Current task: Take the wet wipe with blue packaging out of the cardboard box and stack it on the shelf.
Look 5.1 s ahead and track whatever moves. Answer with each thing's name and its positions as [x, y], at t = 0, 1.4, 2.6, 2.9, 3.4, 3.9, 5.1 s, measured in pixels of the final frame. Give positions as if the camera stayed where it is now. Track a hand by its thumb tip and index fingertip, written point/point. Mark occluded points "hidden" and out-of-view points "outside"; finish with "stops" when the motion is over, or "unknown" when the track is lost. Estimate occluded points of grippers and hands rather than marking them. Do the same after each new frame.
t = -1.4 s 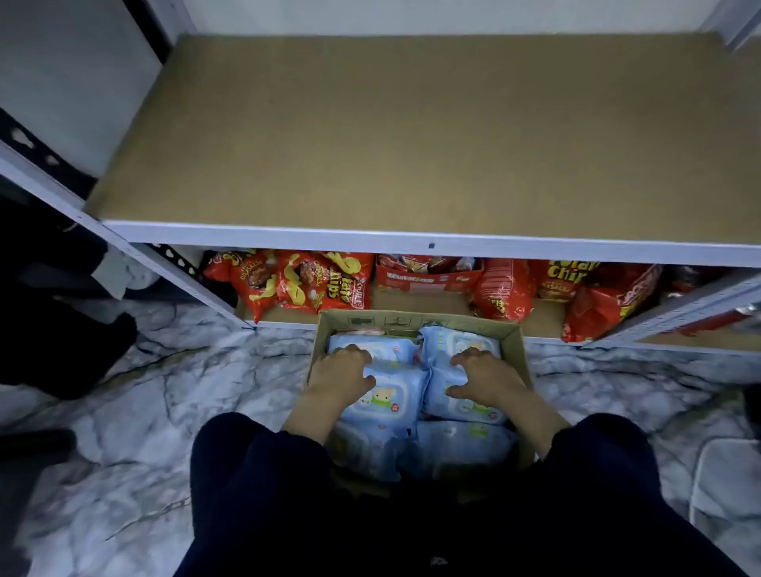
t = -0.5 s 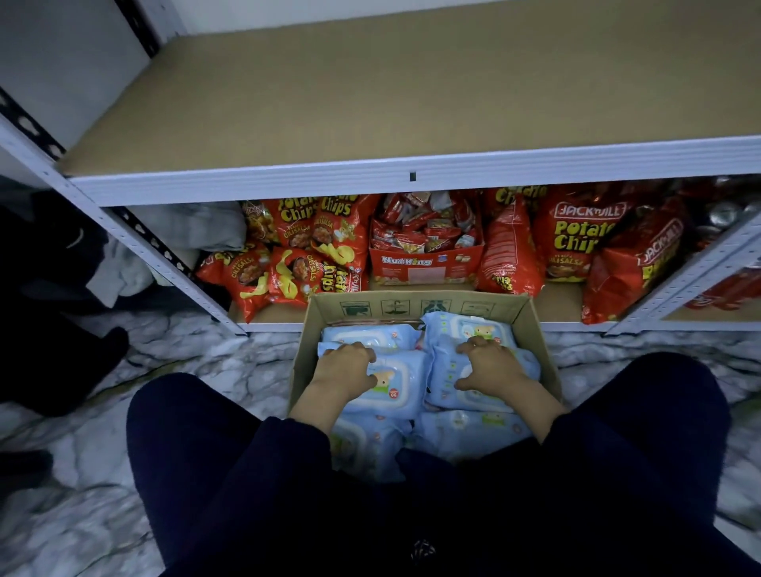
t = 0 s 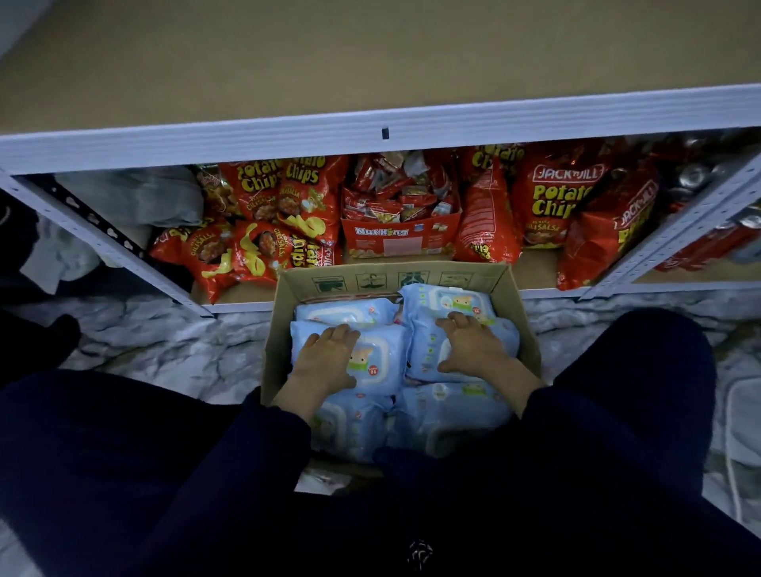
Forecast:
blue wet wipes pack: [351, 357] [343, 325] [336, 327] [332, 269] [334, 11] [379, 7] [368, 37]
blue wet wipes pack: [461, 349] [451, 318] [459, 322] [504, 278] [675, 32] outside outside
left hand: [355, 375]/[357, 324] [357, 349]/[335, 290] [339, 382]/[334, 309] [336, 317]/[329, 242] [344, 102]/outside [385, 47]/outside [391, 19]/outside
right hand: [437, 364]/[436, 316] [425, 333]/[452, 278] [434, 374]/[447, 299] [462, 338]/[485, 245] [583, 157]/outside [608, 38]/outside [620, 5]/outside

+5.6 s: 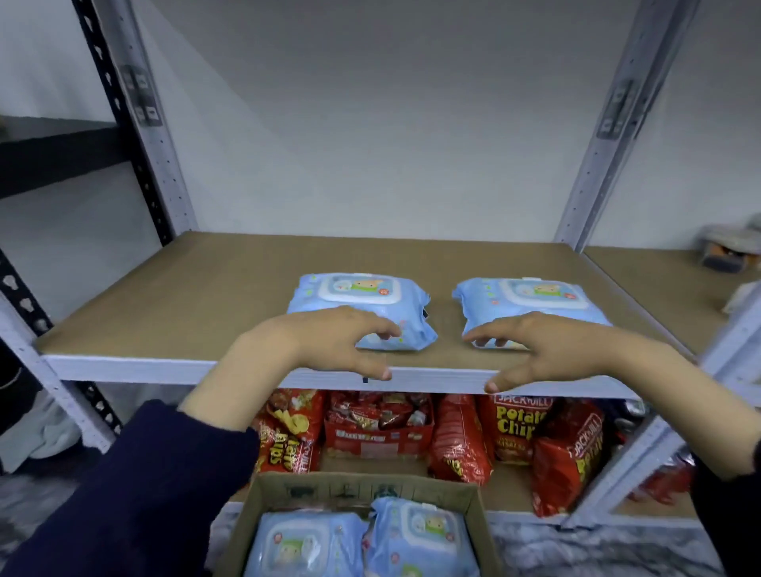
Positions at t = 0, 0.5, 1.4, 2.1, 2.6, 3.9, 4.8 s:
blue wet wipes pack: [306, 546] [306, 546] [308, 557] [311, 556] [311, 546] [331, 255] [371, 266]
blue wet wipes pack: [420, 540] [420, 540] [411, 557] [412, 575] [412, 575] [549, 263] [548, 275]
left hand: [393, 369]/[404, 326] [335, 546]/[345, 499] outside/[318, 510] outside/[307, 537] outside/[326, 504] [303, 312]/[351, 222] [364, 290]/[392, 232]
right hand: [478, 386]/[452, 335] [422, 537]/[411, 488] outside/[408, 521] outside/[416, 523] outside/[420, 519] [536, 319]/[528, 217] [546, 293]/[501, 249]

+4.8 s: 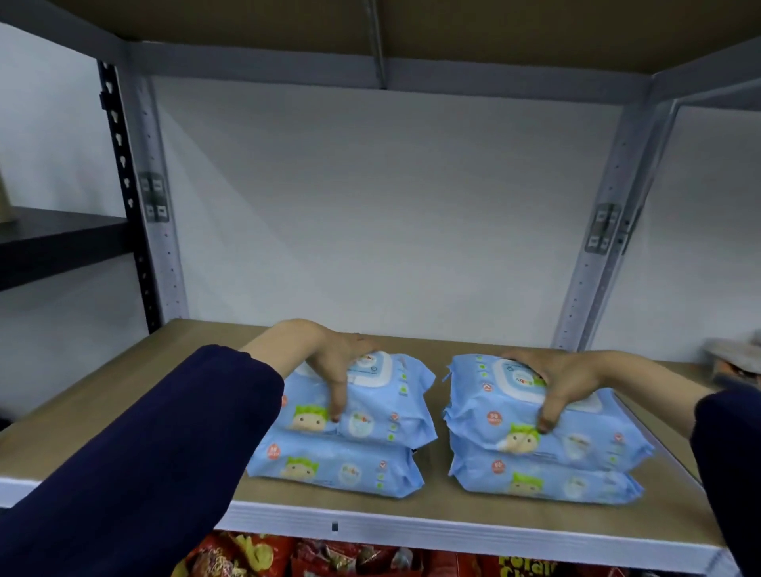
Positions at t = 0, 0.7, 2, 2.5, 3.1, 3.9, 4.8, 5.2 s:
blue wet wipes pack: [542, 475] [542, 475] [542, 475] [542, 475] [542, 475] [539, 480] [541, 400] [540, 362]
blue wet wipes pack: [347, 396] [342, 396] [335, 393] [333, 385] stops
blue wet wipes pack: [545, 409] [544, 404] [546, 405] [545, 408] [549, 412] [542, 414] [546, 354] [540, 325]
left hand: [340, 415]/[378, 345] [336, 415]/[373, 348] [363, 391]/[370, 349] [447, 371]/[445, 342] [524, 438]/[516, 355] [517, 470]/[526, 380] [527, 389]/[531, 328] [530, 354]/[525, 306]
right hand: [542, 436]/[493, 370] [547, 427]/[495, 368] [548, 423]/[489, 350] [557, 401]/[529, 344] [587, 441]/[570, 377] [559, 489]/[601, 398] [563, 407]/[582, 347] [559, 371]/[571, 314]

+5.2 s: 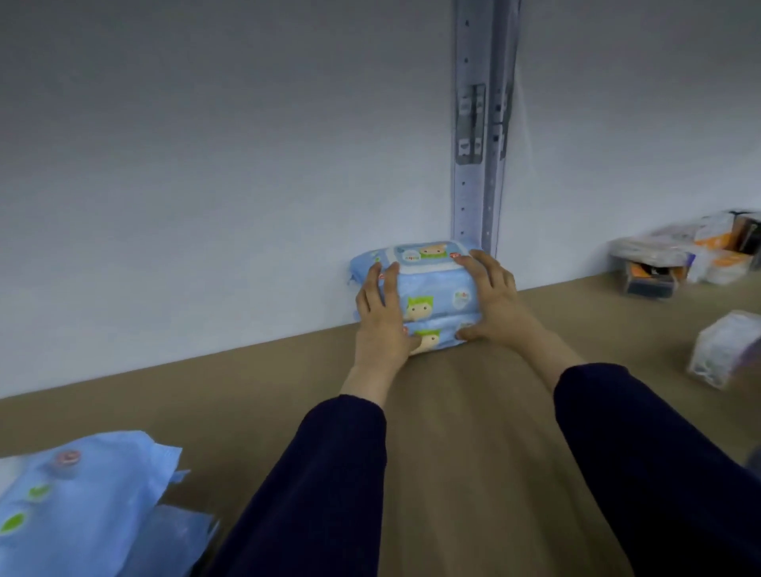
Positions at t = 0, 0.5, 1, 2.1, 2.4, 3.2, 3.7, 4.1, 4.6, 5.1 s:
blue wet wipes pack: [167, 541] [167, 541] [167, 541] [167, 541] [167, 541] [148, 567] [378, 483] [449, 399] [446, 372] [447, 371]
blue wet wipes pack: [428, 333] [431, 329] [363, 308] stops
blue wet wipes pack: [65, 506] [65, 506] [65, 506] [65, 506] [45, 506] [42, 531] [354, 425] [447, 337] [441, 311] [442, 309]
blue wet wipes pack: [419, 281] [423, 277] [428, 275] [417, 265] stops
left hand: [413, 326]/[392, 260] [398, 327]/[389, 254] [370, 306]/[371, 266] outside outside outside outside/[249, 452] [461, 423]/[412, 331] [461, 390]/[410, 300] [457, 394]/[414, 299]
right hand: [457, 335]/[455, 255] [465, 325]/[452, 245] [476, 317]/[466, 244] outside/[10, 488] outside outside outside/[417, 451] [492, 440]/[514, 316] [486, 395]/[503, 290] [486, 389]/[506, 280]

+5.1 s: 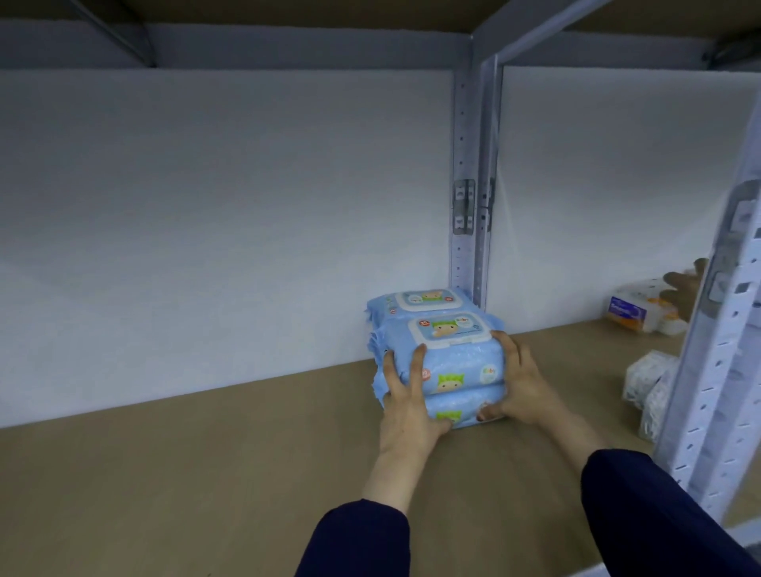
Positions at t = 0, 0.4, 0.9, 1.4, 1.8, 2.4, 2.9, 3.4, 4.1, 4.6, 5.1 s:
blue wet wipes pack: [445, 403] [458, 407] [459, 390] stops
left hand: [454, 414]/[422, 340] [420, 401]/[410, 344] outside/[308, 516] outside outside outside outside outside outside outside outside/[125, 501]
right hand: [477, 413]/[492, 327] [498, 402]/[496, 327] outside/[447, 482] outside outside outside outside outside outside outside/[271, 527] outside/[296, 479]

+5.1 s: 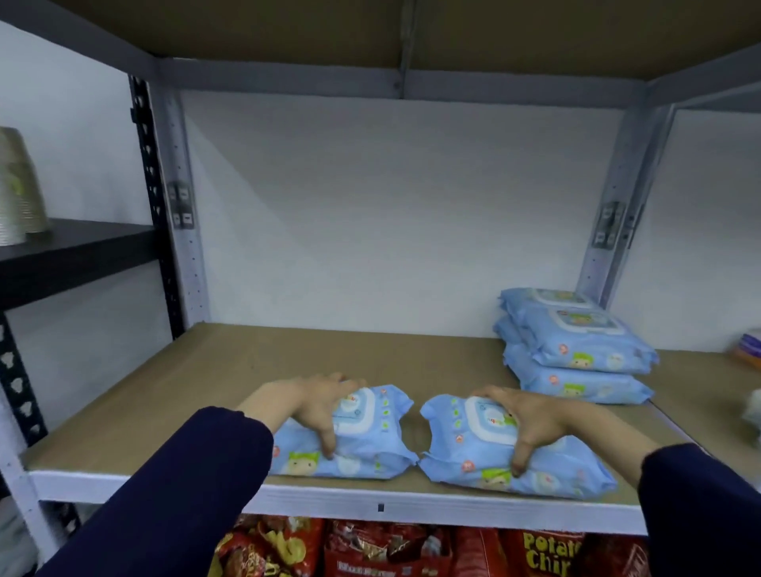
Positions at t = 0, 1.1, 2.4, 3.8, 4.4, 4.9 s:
blue wet wipes pack: [337, 432] [321, 428] [401, 370] [560, 389] [628, 393] [667, 382]
blue wet wipes pack: [514, 445] [509, 433] [523, 437] [538, 457] [592, 458] [636, 443]
left hand: [331, 452]/[365, 375] [311, 456]/[355, 382] [391, 427]/[365, 336] [508, 466]/[455, 370] [581, 475]/[539, 382] [624, 446]/[608, 374]
right hand: [506, 468]/[470, 391] [512, 465]/[461, 383] [404, 425]/[404, 349] [557, 487]/[566, 387] [591, 473]/[622, 395] [666, 460]/[684, 388]

